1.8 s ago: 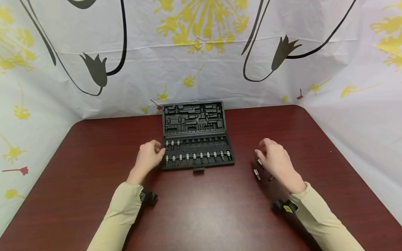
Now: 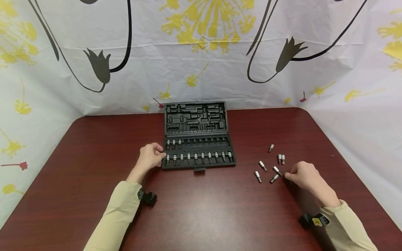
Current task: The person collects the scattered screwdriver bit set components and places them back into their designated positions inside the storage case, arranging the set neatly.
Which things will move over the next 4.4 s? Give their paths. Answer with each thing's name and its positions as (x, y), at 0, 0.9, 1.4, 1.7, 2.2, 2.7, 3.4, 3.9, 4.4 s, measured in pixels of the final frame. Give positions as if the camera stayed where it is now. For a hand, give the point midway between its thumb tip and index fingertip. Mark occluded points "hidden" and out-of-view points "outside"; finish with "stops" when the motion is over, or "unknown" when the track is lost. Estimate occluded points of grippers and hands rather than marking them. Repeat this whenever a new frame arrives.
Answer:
small silver socket bit: (288, 177) (268, 163) (257, 157) (252, 154) (242, 151) (233, 149) (219, 146) (210, 143) (201, 141)
right hand: (293, 177) (275, 161) (263, 155) (258, 153) (247, 149) (238, 148) (224, 144) (215, 142) (208, 139)

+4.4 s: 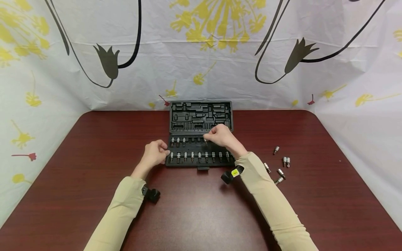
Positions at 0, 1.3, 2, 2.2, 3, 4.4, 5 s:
small silver socket bit: (205, 140) (191, 139) stops
right hand: (213, 139) (197, 136) (195, 139) (195, 139) (201, 137) (216, 144) (228, 146)

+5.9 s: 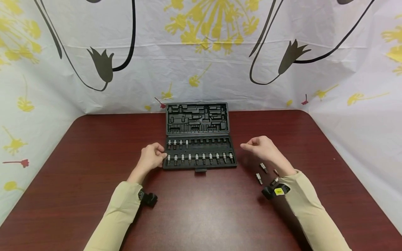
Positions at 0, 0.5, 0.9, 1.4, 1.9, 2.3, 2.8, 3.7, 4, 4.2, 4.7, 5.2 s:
small silver socket bit: (272, 150) (272, 150) (272, 150) (272, 150) (272, 150) (271, 150) (266, 146) (244, 140) (239, 140) (235, 139) (224, 140) (214, 141)
right hand: (247, 148) (264, 147) (271, 147) (278, 150) (279, 151) (278, 150) (272, 146) (252, 139) (245, 139) (243, 138) (232, 137) (222, 138)

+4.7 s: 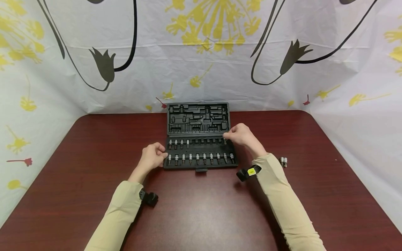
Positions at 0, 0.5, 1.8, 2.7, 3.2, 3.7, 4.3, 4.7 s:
small silver socket bit: (225, 140) (215, 141) (194, 143) stops
right hand: (233, 138) (222, 139) (201, 138) (199, 140) (199, 141) (207, 137) (217, 143) (229, 145)

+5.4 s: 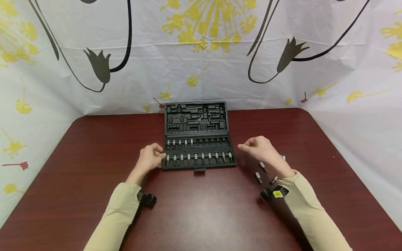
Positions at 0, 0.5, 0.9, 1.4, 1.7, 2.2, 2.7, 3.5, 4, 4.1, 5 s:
small silver socket bit: (284, 158) (284, 158) (284, 158) (284, 158) (284, 160) (285, 160) (281, 154) (263, 147) (248, 145) (245, 145) (230, 144)
right hand: (245, 148) (265, 151) (279, 154) (290, 158) (290, 160) (291, 162) (286, 154) (268, 147) (253, 145) (251, 145) (235, 143)

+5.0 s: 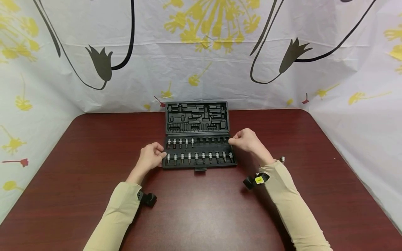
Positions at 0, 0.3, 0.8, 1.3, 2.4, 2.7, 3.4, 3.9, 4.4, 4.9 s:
small silver socket bit: (231, 144) (225, 144) (218, 144) (212, 144) (199, 142) stops
right hand: (236, 143) (231, 143) (224, 143) (219, 141) (205, 140) (203, 139) (203, 138) (203, 140) (205, 138) (212, 137)

